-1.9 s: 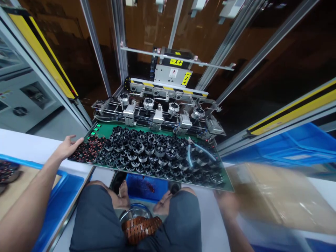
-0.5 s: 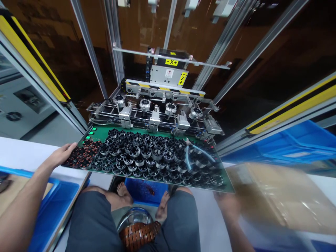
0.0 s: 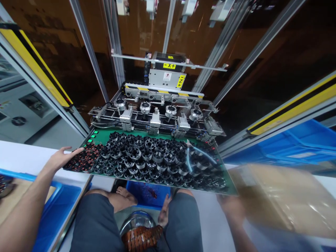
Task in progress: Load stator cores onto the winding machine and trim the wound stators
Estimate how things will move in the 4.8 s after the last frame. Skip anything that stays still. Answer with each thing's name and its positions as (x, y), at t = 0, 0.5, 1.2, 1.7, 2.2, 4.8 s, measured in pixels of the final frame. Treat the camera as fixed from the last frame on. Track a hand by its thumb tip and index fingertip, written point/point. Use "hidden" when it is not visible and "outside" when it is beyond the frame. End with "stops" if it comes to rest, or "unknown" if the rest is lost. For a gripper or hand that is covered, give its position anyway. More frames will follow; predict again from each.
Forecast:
left hand: (82, 147)/(72, 149) (82, 146)/(79, 154) stops

